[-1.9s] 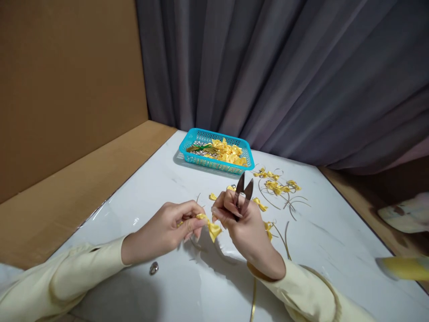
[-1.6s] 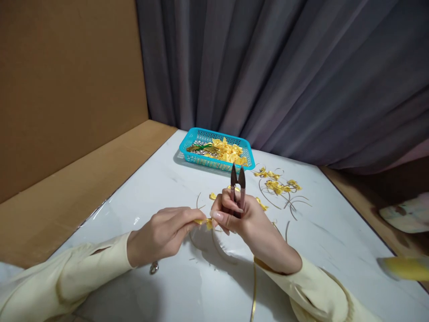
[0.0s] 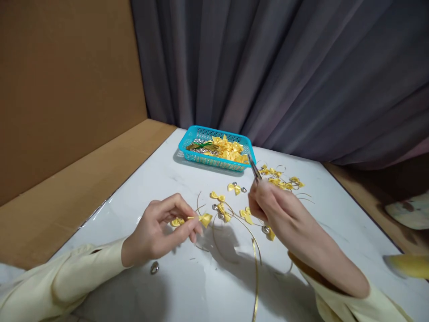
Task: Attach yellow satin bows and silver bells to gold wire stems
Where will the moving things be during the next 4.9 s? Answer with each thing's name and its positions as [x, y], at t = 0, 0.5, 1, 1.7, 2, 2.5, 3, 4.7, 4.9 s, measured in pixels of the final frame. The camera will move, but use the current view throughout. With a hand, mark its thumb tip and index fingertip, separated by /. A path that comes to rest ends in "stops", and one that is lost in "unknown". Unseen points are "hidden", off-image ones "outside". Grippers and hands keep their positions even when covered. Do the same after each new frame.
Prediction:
pink-handled thread snips: [257, 174] [227, 232] [217, 231] [218, 232] [217, 232] [218, 231] [237, 214] [396, 289] [404, 286]
yellow satin bow: [204, 219] [204, 221] [202, 227] [200, 235] [201, 231] [204, 224] [207, 217] [199, 242] [230, 215]
left hand: [194, 221]/[193, 223] [193, 235]/[208, 237] unknown
right hand: [245, 184]/[259, 212] [220, 236]/[238, 252] [209, 236]/[227, 253] [212, 237]/[231, 255] [212, 238]/[230, 256] [211, 239]/[228, 256] [230, 217]/[249, 237] [395, 293]/outside [376, 279]/[405, 311]

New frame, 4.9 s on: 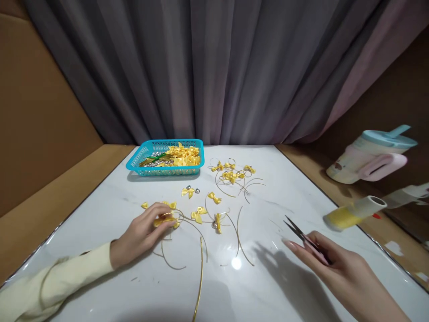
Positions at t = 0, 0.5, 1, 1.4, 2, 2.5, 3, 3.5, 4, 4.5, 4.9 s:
pink-handled thread snips: [306, 239] [221, 215] [230, 210] [229, 214] [240, 194] [231, 222] [236, 215] [226, 227] [228, 226] [230, 222] [233, 215]
yellow satin bow: [163, 220] [205, 227] [206, 230] [205, 232] [205, 231] [206, 230] [206, 229] [205, 226] [207, 233] stops
left hand: [169, 223]/[171, 219] [215, 233]/[211, 217] [212, 237]/[210, 231] [208, 241]/[211, 234] [207, 237]/[216, 236] [207, 237]/[215, 236] [209, 236]/[209, 241] [208, 230]/[214, 233] [209, 238]/[213, 242] [208, 237]/[207, 244] [209, 239]/[221, 241]
right hand: [285, 241]/[311, 261] [210, 221]/[222, 226] [216, 221]/[234, 224] [217, 221]/[229, 226] [231, 198]/[240, 210] [220, 228]/[224, 227] [233, 224]/[234, 222] [223, 234]/[217, 230] [230, 232]/[235, 240] [227, 227]/[239, 238] [222, 226]/[221, 227]

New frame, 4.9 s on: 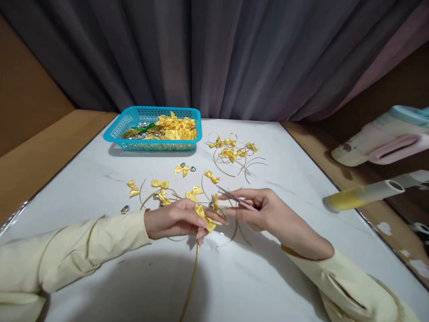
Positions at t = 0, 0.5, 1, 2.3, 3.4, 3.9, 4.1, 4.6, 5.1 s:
pink-handled thread snips: [237, 199] [227, 209] [230, 196] [244, 185] [231, 212] [228, 218] [227, 215] [229, 215] [226, 213]
yellow satin bow: [205, 218] [204, 229] [212, 221] [206, 217] [205, 209] [205, 204] [206, 204] [206, 203] [205, 201]
left hand: [208, 225]/[221, 226] [207, 241]/[222, 236] [207, 221]/[217, 226] [205, 220]/[204, 217] [205, 212]/[205, 209] [208, 209]/[206, 206] [208, 209]/[207, 207] [208, 209]/[205, 206] [209, 207]/[198, 205]
right hand: [224, 212]/[222, 212] [227, 218]/[225, 225] [227, 205]/[226, 212] [234, 201]/[243, 207] [229, 221]/[233, 225] [229, 219]/[231, 225] [227, 220]/[232, 226] [227, 219]/[233, 227] [225, 220]/[230, 228]

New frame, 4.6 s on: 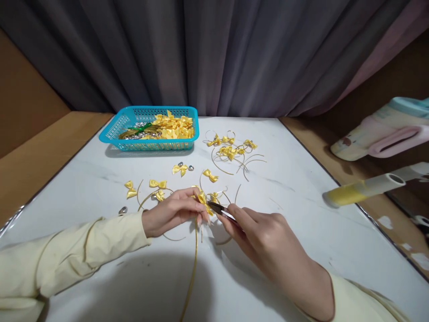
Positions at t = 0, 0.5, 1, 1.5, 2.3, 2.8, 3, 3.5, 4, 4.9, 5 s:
pink-handled thread snips: [227, 214] [224, 212] [227, 212] [228, 212] [223, 205] [225, 204] [230, 204] [227, 210] [226, 214] [219, 211] [219, 211]
left hand: [205, 208]/[203, 205] [206, 206]/[196, 204] [206, 205]/[194, 202] [206, 205]/[194, 203] [210, 204]/[194, 207] [209, 203]/[197, 204] [207, 202]/[200, 202] [208, 206]/[205, 207] stops
right hand: [224, 217]/[232, 225] [223, 218]/[228, 227] [226, 217]/[231, 224] [225, 215]/[229, 224] [218, 210]/[227, 226] [221, 207]/[228, 215] [228, 208]/[235, 219] [226, 214]/[233, 224] [221, 217]/[227, 224] [216, 217]/[223, 225] [216, 217]/[223, 225]

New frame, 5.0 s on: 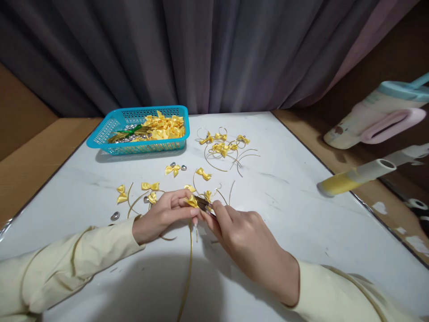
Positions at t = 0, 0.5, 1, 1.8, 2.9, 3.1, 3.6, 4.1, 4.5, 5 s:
pink-handled thread snips: [210, 209] [221, 195] [218, 195] [224, 197] [216, 198] [228, 199] [220, 214] [219, 211] stops
yellow satin bow: [193, 202] [194, 204] [195, 208] [195, 207] [194, 211] [193, 207] [192, 207] [192, 205] stops
left hand: [202, 210]/[198, 210] [199, 211]/[199, 204] [199, 213]/[198, 205] [200, 213]/[198, 209] [201, 208]/[201, 213] [199, 203]/[195, 212] [197, 201]/[193, 213] [197, 199]/[194, 210] stops
right hand: [207, 217]/[216, 224] [214, 202]/[220, 204] [217, 203]/[218, 214] [215, 205]/[219, 204] [213, 204]/[213, 211] [220, 209]/[222, 200] [221, 216]/[228, 221] [221, 214]/[228, 220] [217, 213]/[222, 217] [217, 214]/[223, 218]

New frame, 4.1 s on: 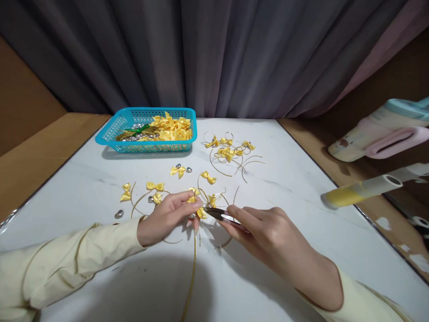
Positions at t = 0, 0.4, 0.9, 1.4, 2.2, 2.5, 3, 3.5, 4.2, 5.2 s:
pink-handled thread snips: [226, 216] [223, 215] [223, 215] [221, 213] [220, 209] [217, 209] [214, 211] [213, 207] [227, 192] [223, 212]
yellow satin bow: [198, 208] [198, 207] [199, 206] [200, 202] [202, 204] [203, 206] [203, 206] [202, 206] [205, 217] [205, 222]
left hand: [204, 202]/[200, 214] [204, 201]/[199, 213] [204, 200]/[199, 212] [202, 197]/[200, 210] [202, 199]/[200, 210] [204, 203]/[201, 213] [203, 202]/[199, 213] [204, 202]/[197, 213] [210, 212]/[209, 217] [211, 232]/[199, 213]
right hand: [229, 220]/[233, 226] [225, 218]/[227, 222] [225, 220]/[228, 224] [221, 218]/[223, 215] [221, 215]/[224, 208] [219, 216]/[221, 205] [226, 216]/[218, 200] [218, 215]/[217, 202] [216, 195]/[228, 207] [210, 222]/[220, 223]

